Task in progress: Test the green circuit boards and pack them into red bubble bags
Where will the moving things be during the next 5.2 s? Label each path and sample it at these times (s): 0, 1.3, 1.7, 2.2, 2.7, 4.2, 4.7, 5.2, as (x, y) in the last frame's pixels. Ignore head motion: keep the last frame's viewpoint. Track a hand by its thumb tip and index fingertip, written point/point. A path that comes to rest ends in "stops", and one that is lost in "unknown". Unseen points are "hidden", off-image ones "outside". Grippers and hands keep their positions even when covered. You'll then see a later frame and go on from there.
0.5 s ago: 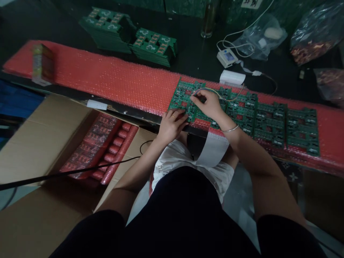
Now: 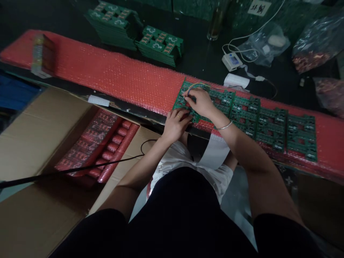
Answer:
test probe with white cable: (188, 92) (185, 88) (194, 84) (206, 88) (206, 89) (235, 81) (222, 74) (222, 74)
red bubble wrap strip: (168, 92) (168, 92) (168, 92) (168, 92) (168, 92) (168, 92) (329, 148) outside
left hand: (191, 121)/(193, 118) (230, 145)/(229, 145) (208, 126)/(209, 126) (181, 90)/(182, 91) (182, 91)/(180, 90) (239, 110)/(233, 96) outside/(338, 144) outside
right hand: (185, 98)/(182, 99) (185, 97)/(184, 96) (192, 91)/(191, 91) (201, 92)/(201, 92) (201, 92)/(201, 92) (240, 78)/(243, 82) outside outside

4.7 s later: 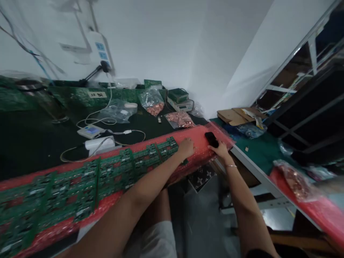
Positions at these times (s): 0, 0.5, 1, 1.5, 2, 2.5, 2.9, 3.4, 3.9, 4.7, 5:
green circuit board: (170, 149) (170, 149) (170, 149) (184, 145) (185, 145) (191, 143) (191, 142) (190, 143) (189, 143) (190, 142) (190, 139)
green circuit board: (148, 159) (148, 159) (148, 159) (148, 159) (148, 159) (148, 159) (148, 159) (148, 159) (148, 159) (160, 158) (176, 150)
red bubble wrap strip: (199, 147) (205, 140) (204, 142) (208, 139) (208, 138) (210, 135) (202, 138) (191, 142) (190, 142) (191, 141) (192, 138)
left hand: (194, 147)/(193, 147) (192, 137)/(193, 137) (194, 152)/(188, 142) (194, 154)/(182, 140) (192, 158)/(181, 136) (199, 153)/(188, 136) (196, 152)/(188, 135) (178, 136)/(176, 129) (186, 151)/(181, 147) (159, 160)/(159, 154) (176, 150)/(176, 147)
right hand: (208, 145)/(214, 141) (214, 137)/(218, 136) (208, 136)/(209, 137) (213, 137)/(213, 139) (213, 138)/(212, 139) (212, 137)/(211, 137) (200, 143)/(197, 142) (190, 153)/(187, 150) (197, 142)/(197, 141) stops

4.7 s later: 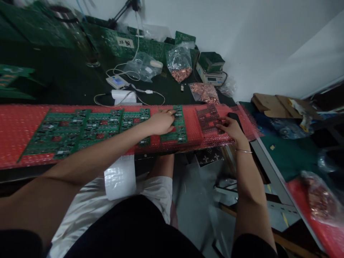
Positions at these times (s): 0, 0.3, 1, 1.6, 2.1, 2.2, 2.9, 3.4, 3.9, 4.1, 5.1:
green circuit board: (174, 125) (192, 122) (186, 125) hidden hidden hidden hidden hidden hidden hidden hidden
green circuit board: (134, 123) (134, 123) (134, 123) (134, 123) (133, 128) (145, 128) (162, 126) (155, 127) hidden hidden hidden
green circuit board: (101, 129) (101, 129) (101, 129) (101, 129) (101, 129) (101, 129) (101, 129) (101, 129) (103, 134) (107, 134) (118, 128)
red bubble wrap strip: (209, 120) (210, 117) (189, 120) (187, 120) (187, 120) (187, 119) (176, 115) (158, 125) (159, 122) (157, 121) (122, 125)
left hand: (172, 127)/(174, 121) (191, 123)/(192, 120) (174, 114)/(176, 112) (184, 133)/(183, 123) (136, 131)/(138, 125) (146, 130)/(149, 123) (162, 130)/(165, 125) (142, 125)/(146, 118) (113, 138)/(121, 129) (101, 139)/(108, 128) (93, 124)/(104, 120)

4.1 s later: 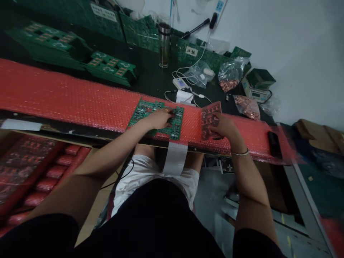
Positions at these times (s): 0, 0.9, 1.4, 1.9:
green circuit board: (170, 122) (181, 119) hidden hidden
green circuit board: (144, 115) (144, 115) (144, 115) (152, 117)
red bubble wrap strip: (211, 121) (186, 118) (188, 120) (183, 115)
left hand: (169, 125)/(173, 117) (169, 112)/(173, 111) (172, 126)/(176, 126) (152, 119)/(156, 112)
right hand: (210, 127)/(212, 114) (175, 124)/(176, 111) (188, 121)/(194, 107) (182, 119)/(182, 106)

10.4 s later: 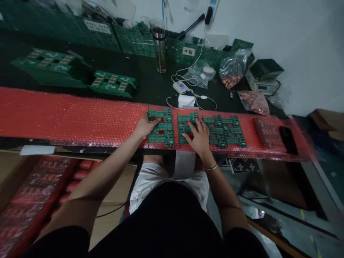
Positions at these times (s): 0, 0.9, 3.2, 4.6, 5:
test probe with white cable: (170, 103) (170, 103) (301, 84) (240, 115) (238, 115)
green circuit board: (161, 128) (169, 128) stops
green circuit board: (113, 82) (111, 83) (144, 127) stops
left hand: (160, 118)/(155, 114) (116, 94)/(114, 80) (230, 132)/(229, 122) (193, 141)/(196, 134) (184, 157)/(184, 155)
right hand: (185, 133)/(189, 123) (188, 135)/(192, 126) (294, 83)/(294, 87) (235, 116)/(237, 118) (235, 118)/(238, 118)

